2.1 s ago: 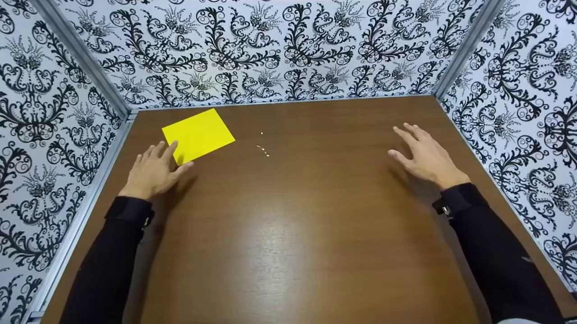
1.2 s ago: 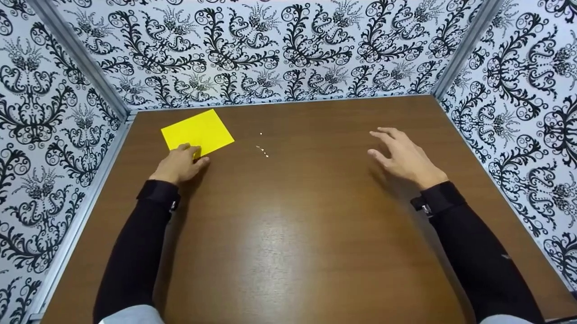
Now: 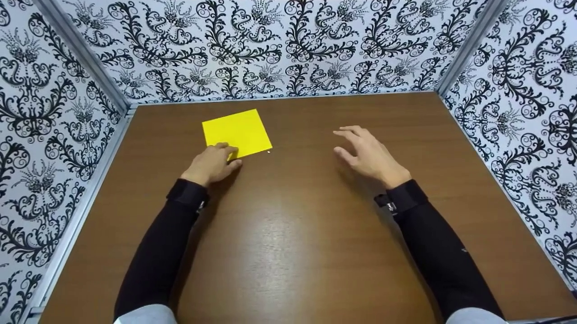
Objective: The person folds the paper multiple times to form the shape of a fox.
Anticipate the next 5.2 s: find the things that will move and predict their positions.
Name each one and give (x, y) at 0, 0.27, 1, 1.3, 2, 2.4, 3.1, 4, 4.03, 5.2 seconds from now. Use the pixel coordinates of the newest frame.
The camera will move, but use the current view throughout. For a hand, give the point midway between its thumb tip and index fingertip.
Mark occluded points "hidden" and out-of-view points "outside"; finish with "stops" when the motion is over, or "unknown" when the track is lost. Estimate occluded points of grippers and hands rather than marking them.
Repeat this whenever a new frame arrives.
yellow square paper: (236, 134) (247, 136) (275, 140) (286, 143) (301, 152) (302, 159) (302, 159) (300, 165) stops
left hand: (240, 158) (250, 159) (277, 164) (289, 168) (299, 178) (301, 181) (299, 181) (291, 184) stops
right hand: (337, 143) (332, 144) (325, 150) (324, 155) (322, 168) (324, 173) (326, 179) (318, 188) (318, 188) (314, 185)

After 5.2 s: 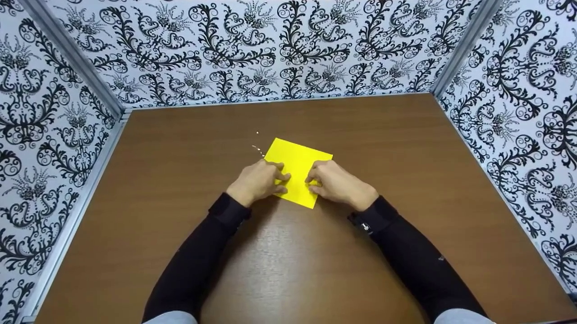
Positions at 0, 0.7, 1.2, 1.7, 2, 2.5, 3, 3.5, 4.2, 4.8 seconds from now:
left hand: (289, 189) (282, 191) (285, 185) (277, 166) (274, 156) (275, 153) (276, 151) (276, 149) (271, 142) (269, 138)

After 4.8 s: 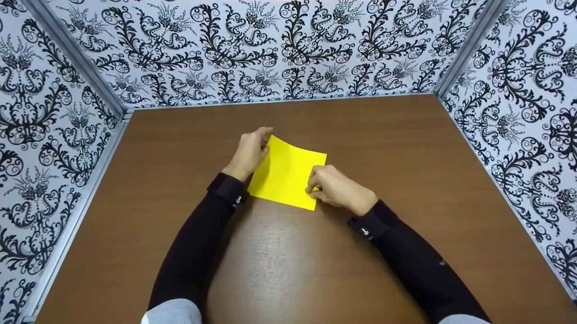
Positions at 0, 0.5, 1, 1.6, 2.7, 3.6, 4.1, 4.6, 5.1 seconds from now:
yellow square paper: (290, 175) (290, 175) (291, 175) (292, 176) (296, 179) (299, 181) stops
left hand: (270, 139) (277, 144) (284, 155) (287, 167) (293, 188) (297, 194) (301, 201) stops
right hand: (310, 195) (309, 195) (310, 196) (312, 197) (311, 199) (314, 201) (315, 201) (317, 201) (321, 193)

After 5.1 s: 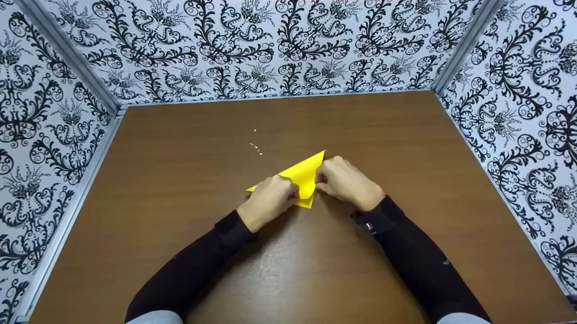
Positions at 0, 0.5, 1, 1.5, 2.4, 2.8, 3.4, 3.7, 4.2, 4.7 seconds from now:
right hand: (318, 191) (313, 194) (312, 195) (311, 196) (312, 197) (311, 198) (310, 199) (310, 199) (309, 198) (312, 189)

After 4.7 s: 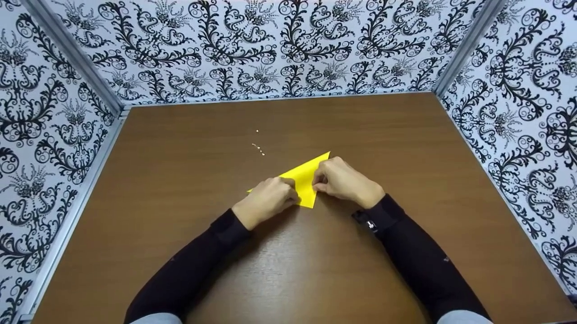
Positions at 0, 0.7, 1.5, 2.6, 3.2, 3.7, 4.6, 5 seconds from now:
right hand: (314, 189) (309, 164) (295, 172) (291, 171) (291, 171) (291, 171) (294, 168) (300, 166)

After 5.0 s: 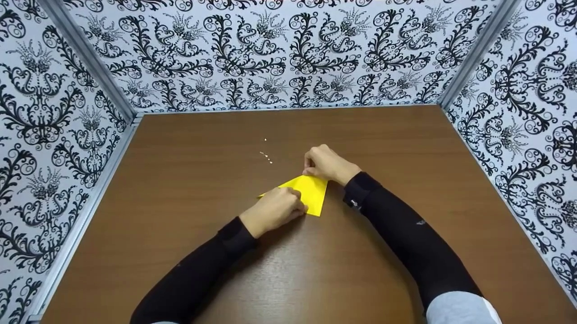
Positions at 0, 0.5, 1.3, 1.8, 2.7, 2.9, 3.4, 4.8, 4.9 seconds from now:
left hand: (306, 216) (306, 216) (306, 215) (307, 215) (308, 216) (306, 216) (306, 215) (297, 186) (296, 186)
right hand: (307, 174) (317, 170) (333, 163) (338, 161) (322, 184) (318, 192) (319, 196) stops

